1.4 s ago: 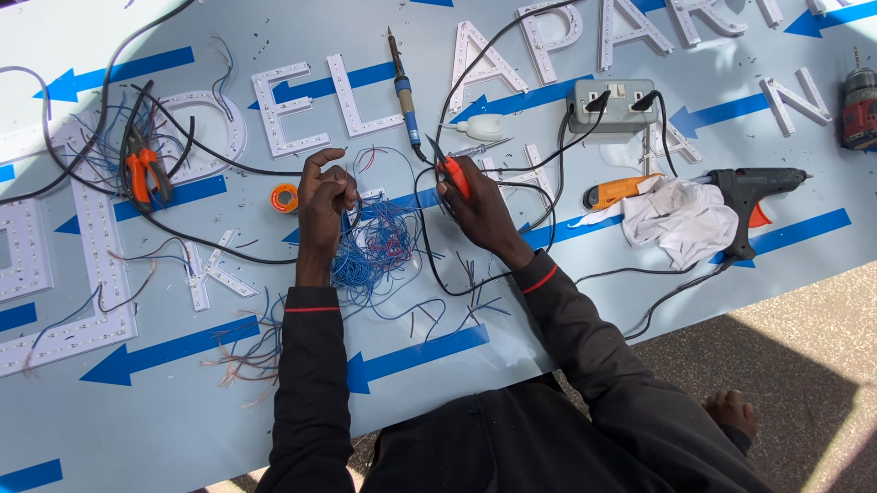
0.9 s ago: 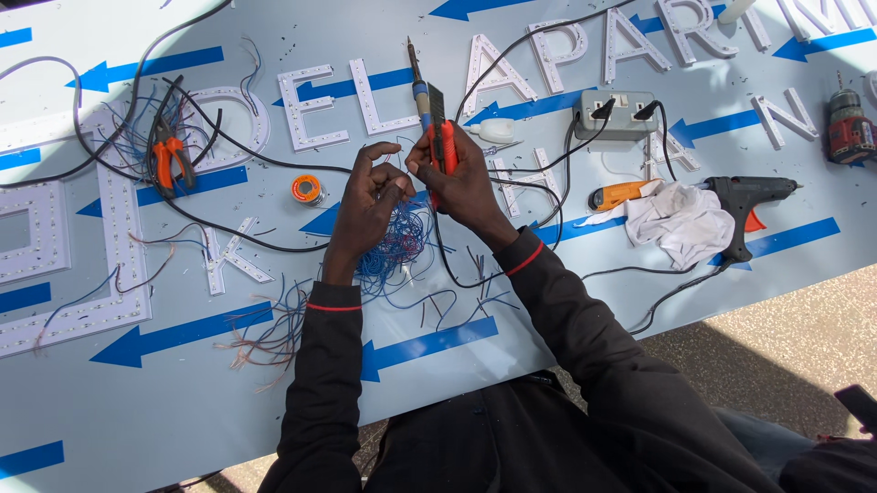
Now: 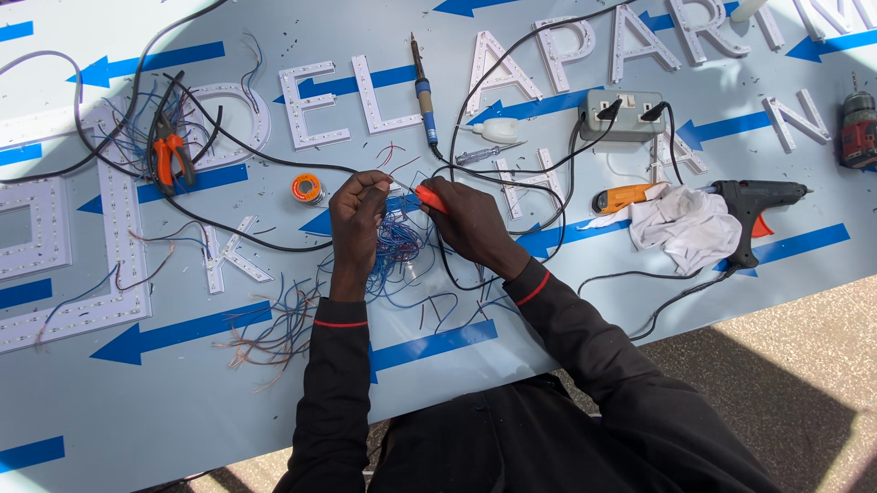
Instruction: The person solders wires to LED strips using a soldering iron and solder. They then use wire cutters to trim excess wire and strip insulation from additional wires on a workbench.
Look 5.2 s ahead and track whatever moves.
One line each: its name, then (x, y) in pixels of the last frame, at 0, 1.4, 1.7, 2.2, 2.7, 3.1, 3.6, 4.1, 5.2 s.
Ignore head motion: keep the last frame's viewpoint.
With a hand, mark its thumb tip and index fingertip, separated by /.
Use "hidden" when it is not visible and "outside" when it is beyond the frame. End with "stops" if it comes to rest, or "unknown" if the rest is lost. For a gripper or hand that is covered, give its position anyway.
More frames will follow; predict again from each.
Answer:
red utility knife: (432, 200) (469, 160) (521, 147) (479, 206) (467, 207) (430, 257) (459, 219) (491, 176) (459, 151)
tangled bundle of blue and red wire: (395, 246) (395, 246) (395, 246) (395, 246) (395, 246) (395, 246) (395, 246) (391, 264) (387, 217)
left hand: (384, 184)/(393, 180) (396, 217)/(397, 217) (377, 163)/(378, 161) (378, 185)/(375, 164) (415, 279)/(423, 276) (380, 270)/(391, 264) (430, 262)/(426, 250) (365, 277)/(365, 264) (398, 215)/(415, 208)
right hand: (425, 208)/(420, 189) (484, 175)/(472, 159) (517, 158)/(515, 140) (455, 220)/(457, 210) (442, 223)/(448, 212) (429, 278)/(426, 259) (430, 246)/(437, 228) (451, 201)/(470, 184) (427, 164)/(433, 150)

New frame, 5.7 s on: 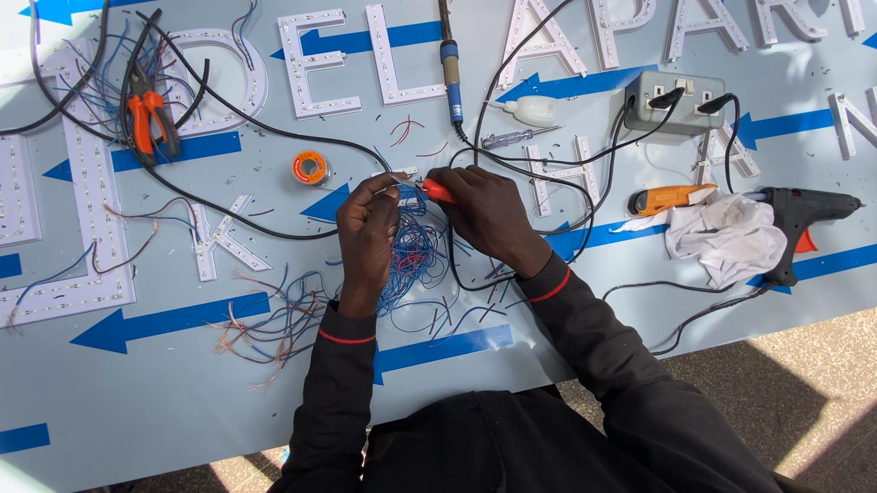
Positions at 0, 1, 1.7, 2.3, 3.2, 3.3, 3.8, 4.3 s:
red utility knife: (440, 192) (436, 195) (512, 125) (462, 161) (443, 196) (443, 199) (442, 196) (430, 188)
left hand: (392, 194)/(403, 176) (402, 194)/(411, 182) (406, 140)/(399, 115) (406, 189)/(407, 144) (396, 189)/(404, 179) (397, 192)/(405, 181) (410, 190)/(415, 192) (394, 201)/(395, 207)
right hand: (442, 205)/(425, 181) (452, 207)/(431, 186) (514, 138)/(508, 116) (424, 181)/(429, 166) (451, 211)/(436, 191) (453, 213)/(437, 193) (458, 206)/(439, 185) (442, 183)/(424, 165)

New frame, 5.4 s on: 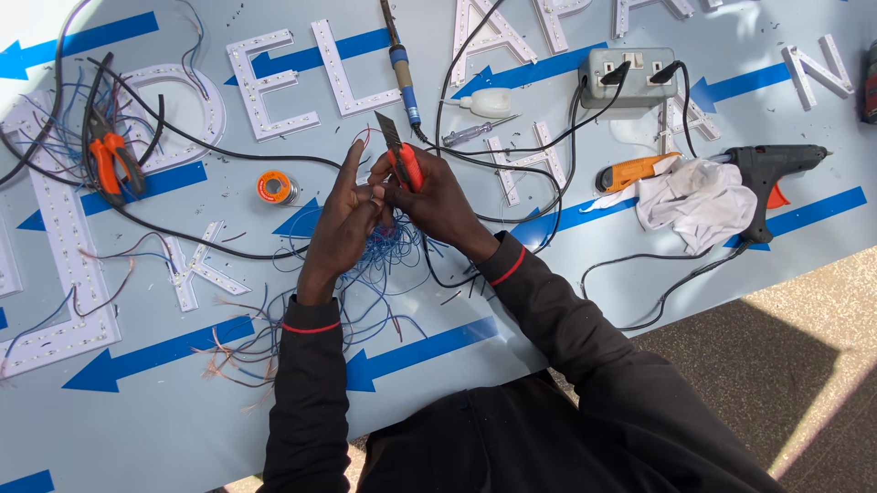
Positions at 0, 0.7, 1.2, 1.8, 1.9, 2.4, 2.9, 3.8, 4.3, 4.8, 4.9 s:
red utility knife: (407, 166) (427, 197) (411, 212) (406, 207) (407, 204) (502, 109) (461, 163) (436, 155) (410, 206) stops
left hand: (370, 205)/(360, 144) (362, 201)/(371, 203) (365, 208)/(373, 201) (369, 218)/(376, 212) (366, 216)/(375, 212) (339, 248)/(348, 246) (350, 149)/(361, 127) (381, 207)/(392, 210) (364, 204)/(373, 192) (367, 211)/(377, 199) (369, 213)/(379, 202)
right hand: (374, 191)/(374, 174) (417, 206)/(413, 191) (426, 226)/(405, 208) (427, 214)/(405, 198) (427, 206)/(405, 191) (517, 128)/(504, 106) (451, 172)/(448, 161) (401, 167)/(414, 160) (421, 219)/(403, 200) stops

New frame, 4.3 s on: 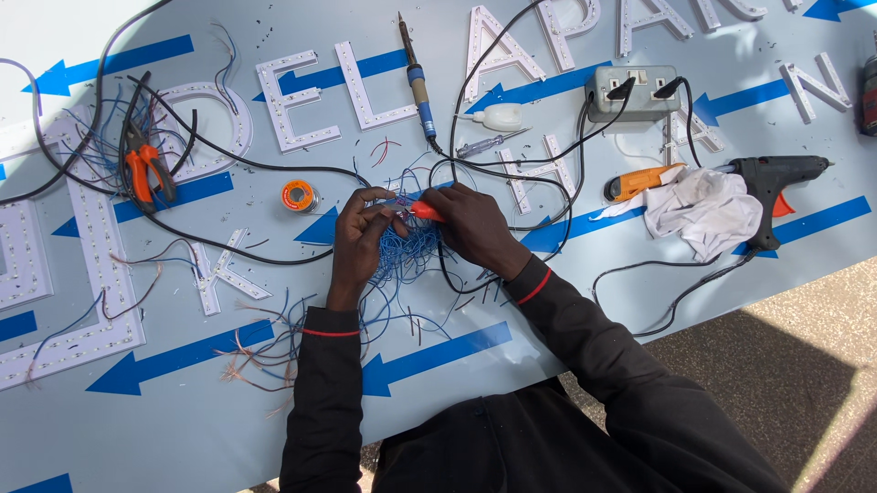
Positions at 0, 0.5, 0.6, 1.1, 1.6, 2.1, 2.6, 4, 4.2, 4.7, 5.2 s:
red utility knife: (428, 211) (424, 212) (425, 212) (489, 146) (508, 185) (468, 227) (445, 195) (444, 242) stops
tangled bundle of blue and red wire: (404, 244) (404, 244) (404, 244) (404, 244) (404, 244) (354, 274) hidden (267, 95) stops
left hand: (384, 209)/(392, 198) (386, 215)/(396, 204) (389, 217)/(398, 207) (381, 261)/(390, 263) (386, 173)/(388, 160) (284, 190)/(307, 177) unknown
right hand: (437, 224)/(420, 206) (438, 226)/(421, 207) (441, 225)/(422, 207) (495, 165)/(481, 150) (502, 198)/(495, 181) (453, 237)/(450, 226) (425, 206)/(418, 197) (414, 184)/(409, 184) (414, 195)/(412, 195) (416, 212)/(417, 211) (416, 223)/(417, 224)

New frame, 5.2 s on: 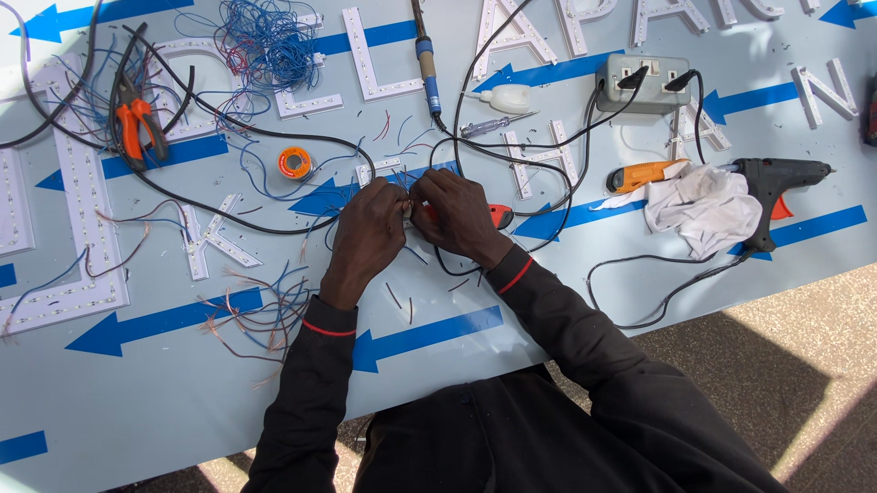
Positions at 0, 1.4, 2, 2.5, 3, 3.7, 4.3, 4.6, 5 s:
short thin wire piece: hidden hidden (381, 204) (379, 198) (369, 209) (286, 238) (276, 288) (286, 299) (303, 263)
thin dark red wire: hidden hidden hidden hidden hidden (341, 292) (341, 292) (324, 295) (342, 269)
left hand: (399, 203)/(407, 200) (398, 205)/(407, 206) (370, 187)/(375, 184) (367, 178)/(369, 178) (343, 182)/(346, 181) (266, 222)/(272, 226) (256, 288)/(264, 287) (269, 294)/(275, 292) (289, 260)/(299, 253)
right hand: (414, 200)/(415, 201) (406, 208)/(408, 203) (426, 185)/(419, 184) (377, 216)/(376, 208) (409, 205)/(407, 204) (373, 242)/(361, 240) (327, 281)/(314, 282) (309, 291)/(299, 290) (319, 252)/(313, 242)

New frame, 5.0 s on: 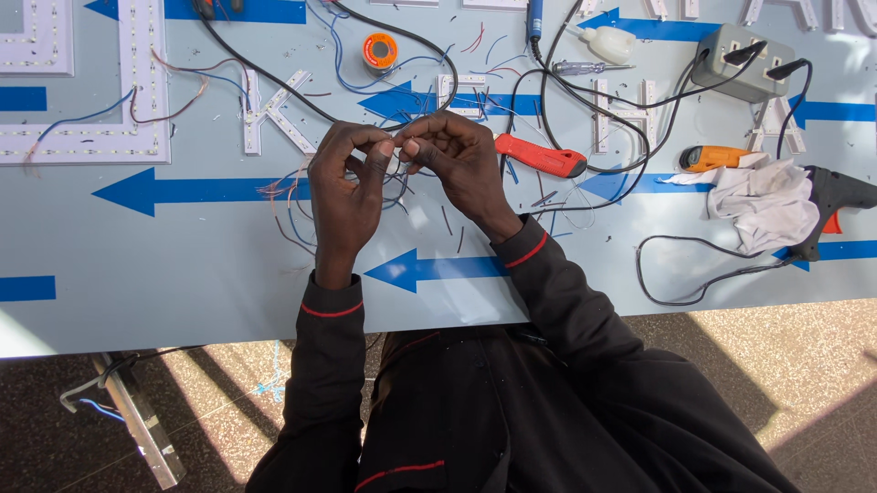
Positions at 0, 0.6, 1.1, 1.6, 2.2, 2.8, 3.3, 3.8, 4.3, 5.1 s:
short thin wire piece: (395, 147) (462, 107) (465, 118) (473, 148) (491, 157) (507, 159) (498, 177) (503, 168) (508, 139) (510, 159)
thin dark red wire: (404, 178) (450, 174) (447, 168) (468, 195) (470, 202) (474, 209) (454, 210) (475, 192) (498, 174) (496, 196)
left hand: (384, 139)/(390, 136) (453, 99)/(459, 100) (458, 112)/(462, 110) (468, 136)/(473, 142) (487, 144)/(489, 153) (506, 152)/(505, 164) (506, 167)/(505, 175) (502, 168)/(507, 168) (499, 138)/(505, 140) (497, 163)/(508, 156)
right hand: (407, 142)/(402, 131) (465, 112)/(470, 103) (470, 124)/(476, 114) (475, 149)/(485, 140) (495, 157)/(500, 144) (520, 155)/(511, 152) (503, 176)/(509, 168) (509, 172)/(512, 178) (521, 147)/(517, 139) (523, 156)/(511, 173)

